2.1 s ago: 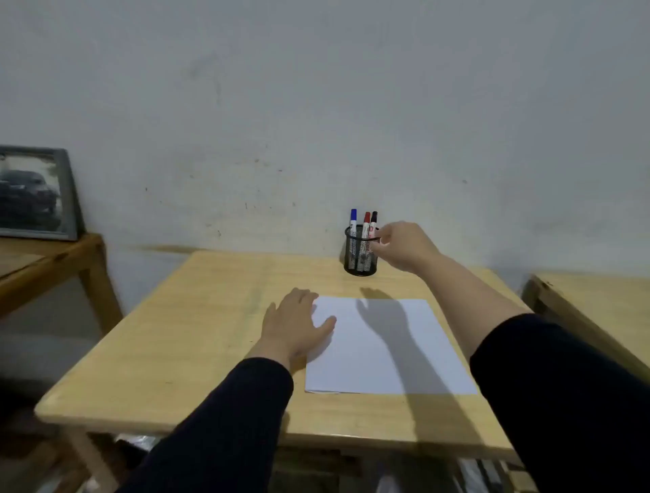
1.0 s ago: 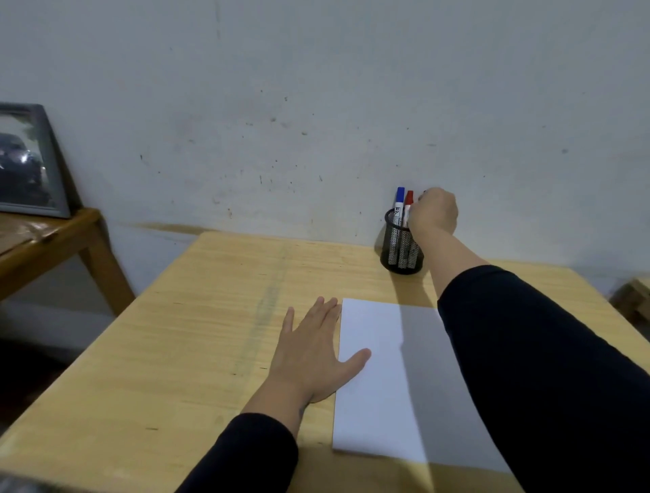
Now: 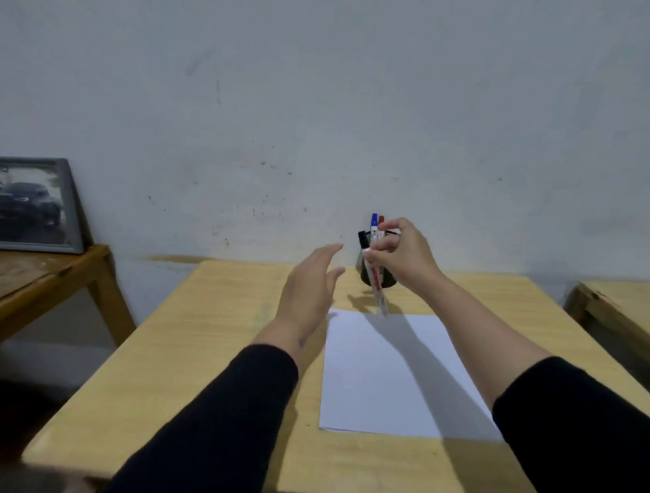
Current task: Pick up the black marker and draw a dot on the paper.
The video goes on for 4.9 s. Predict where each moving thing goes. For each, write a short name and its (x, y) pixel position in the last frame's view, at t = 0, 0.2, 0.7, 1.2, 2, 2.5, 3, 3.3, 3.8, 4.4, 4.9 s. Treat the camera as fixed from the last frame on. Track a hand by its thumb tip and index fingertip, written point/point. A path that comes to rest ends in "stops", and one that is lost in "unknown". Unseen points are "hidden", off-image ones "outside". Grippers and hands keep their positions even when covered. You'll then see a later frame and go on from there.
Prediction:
black marker: (373, 272) (376, 292) (396, 257) (414, 259) (365, 288) (365, 285) (362, 285) (362, 286) (390, 279) (407, 260) (412, 272)
black marker cap: (364, 239) (360, 262) (357, 252) (320, 305) (313, 331) (307, 321) (308, 321) (308, 321) (309, 327) (345, 269) (360, 277)
left hand: (342, 266)/(342, 242) (353, 264)/(365, 250) (358, 252)/(363, 253) (321, 309)/(323, 312) (335, 335)/(321, 309) (337, 336)/(328, 309) (336, 336)/(332, 313) (336, 336)/(331, 313) (297, 330)/(322, 312) (342, 272)/(350, 267) (357, 278)/(368, 275)
right hand: (366, 253)/(378, 231) (363, 277)/(374, 248) (380, 245)/(373, 255) (393, 256)/(388, 264) (343, 287)/(338, 291) (344, 286)/(346, 305) (343, 290)/(343, 307) (344, 292)/(343, 308) (363, 287)/(362, 291) (375, 266)/(375, 262) (372, 278)/(376, 273)

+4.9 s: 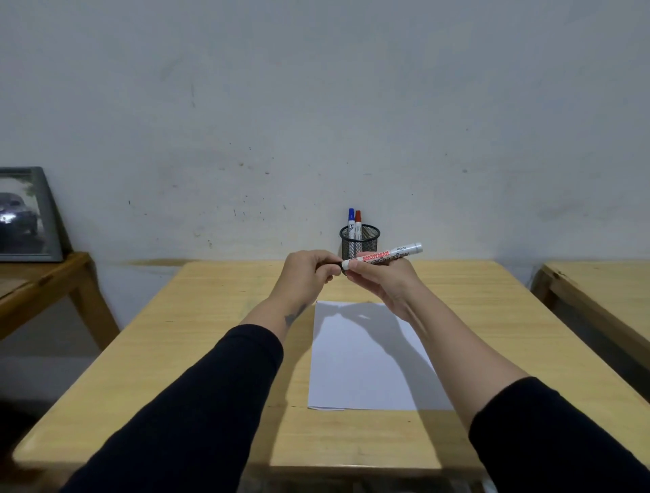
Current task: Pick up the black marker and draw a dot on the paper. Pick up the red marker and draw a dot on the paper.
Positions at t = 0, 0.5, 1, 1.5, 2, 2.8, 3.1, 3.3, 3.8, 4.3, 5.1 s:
black marker: (380, 256) (372, 241) (379, 192) (363, 226) (365, 233) stops
red marker: (357, 235) (357, 235) (357, 235) (357, 235) (357, 234) (369, 199) (354, 235) (347, 239) (370, 266) (364, 263) (345, 275)
black marker cap: (335, 265) (339, 241) (385, 168) (361, 208) (367, 213) stops
red marker cap: (357, 215) (357, 215) (357, 215) (357, 215) (358, 216) (357, 172) (338, 227) (320, 239) (333, 279) (311, 298) (310, 305)
left hand: (333, 268)/(344, 264) (338, 240)/(347, 239) (362, 246)/(345, 222) (361, 249)/(343, 224) (362, 247)/(344, 223) (338, 203)/(335, 184) (335, 227)/(340, 219) (317, 240)/(324, 237) (330, 280)/(337, 277) (304, 297)/(315, 294) (321, 310)/(306, 290)
right hand: (346, 266)/(350, 262) (364, 249)/(378, 222) (376, 203)/(382, 190) (366, 227)/(369, 223) (363, 225)/(361, 225) (364, 184)/(364, 180) (345, 232)/(344, 230) (360, 242)/(351, 244) (349, 266)/(349, 268) (347, 263)/(346, 267) (323, 276)/(325, 291)

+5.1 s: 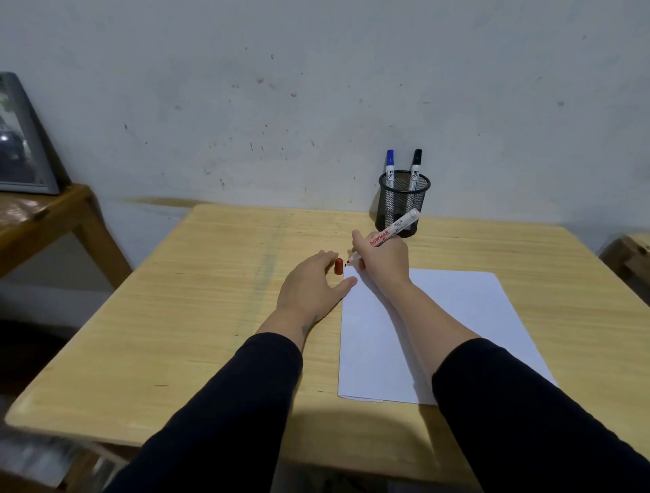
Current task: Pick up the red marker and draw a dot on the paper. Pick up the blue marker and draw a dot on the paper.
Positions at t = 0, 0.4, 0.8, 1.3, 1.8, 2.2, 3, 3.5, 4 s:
red marker: (386, 235) (381, 236) (398, 229) (426, 229) (451, 183) (452, 203) (436, 153) (404, 173) hidden
red marker cap: (339, 266) (338, 266) (338, 266) (340, 236) (370, 190) (383, 204) (422, 122) (404, 153) (394, 154)
left hand: (353, 274)/(335, 248) (353, 274)/(335, 246) (352, 275)/(338, 237) (335, 237)/(338, 233) (360, 195)/(362, 186) (381, 210)/(389, 204) (393, 185)/(371, 159) (413, 203)/(397, 174) (408, 202)/(395, 175)
right hand: (358, 234)/(358, 251) (357, 238)/(357, 252) (370, 229)/(365, 240) (392, 230)/(398, 225) (405, 192)/(410, 184) (405, 207)/(406, 202) (425, 136)/(424, 143) (408, 171)/(404, 176) (396, 173)/(398, 174)

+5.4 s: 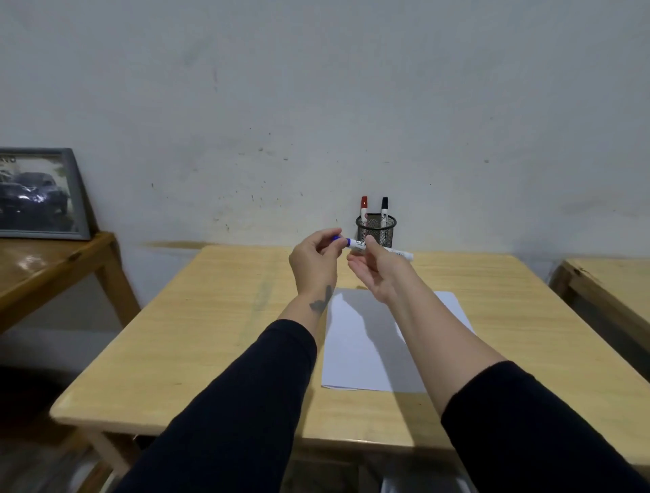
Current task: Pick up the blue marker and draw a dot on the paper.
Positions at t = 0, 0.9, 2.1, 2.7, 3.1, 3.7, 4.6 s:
blue marker: (373, 249) (378, 248) (354, 262) (382, 247) (390, 215) (403, 217) (382, 201)
blue marker cap: (341, 241) (322, 287) (322, 291) (322, 293) (329, 229) (354, 225) (371, 184)
left hand: (343, 241)/(340, 231) (323, 287)/(325, 277) (335, 300)/(318, 280) (317, 294)/(326, 296) (332, 234)/(332, 223) (357, 229)/(359, 221) (360, 224)/(344, 204)
right hand: (362, 238)/(356, 248) (365, 245)/(368, 255) (343, 269)/(342, 284) (360, 258)/(361, 255) (367, 225)/(371, 222) (372, 224)/(372, 217) (377, 198)/(379, 200)

